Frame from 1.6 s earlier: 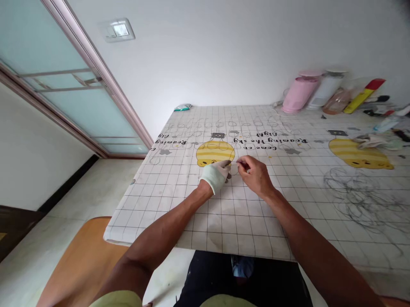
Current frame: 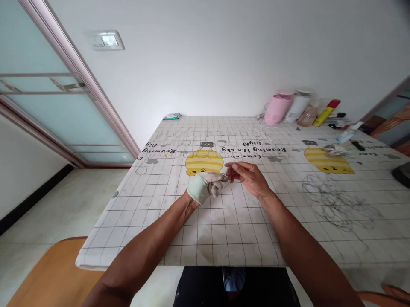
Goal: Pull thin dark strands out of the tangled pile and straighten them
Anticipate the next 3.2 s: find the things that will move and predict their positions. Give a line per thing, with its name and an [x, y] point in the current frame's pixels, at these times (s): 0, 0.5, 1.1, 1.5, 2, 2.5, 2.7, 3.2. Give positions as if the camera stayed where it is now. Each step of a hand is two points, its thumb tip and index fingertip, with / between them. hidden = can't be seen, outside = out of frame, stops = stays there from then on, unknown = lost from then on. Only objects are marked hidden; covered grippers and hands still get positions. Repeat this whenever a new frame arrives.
left hand: [224, 175]/[221, 183] [219, 169]/[221, 173] [218, 172]/[217, 164] [218, 172]/[222, 176] [219, 175]/[223, 179] [228, 179]/[228, 184] stops
right hand: [234, 166]/[227, 166] [230, 167]/[223, 171] [226, 174]/[221, 167] [227, 176]/[220, 170] [229, 176]/[220, 172] [227, 172]/[225, 170] [226, 174]/[226, 171] [238, 160]/[233, 168]

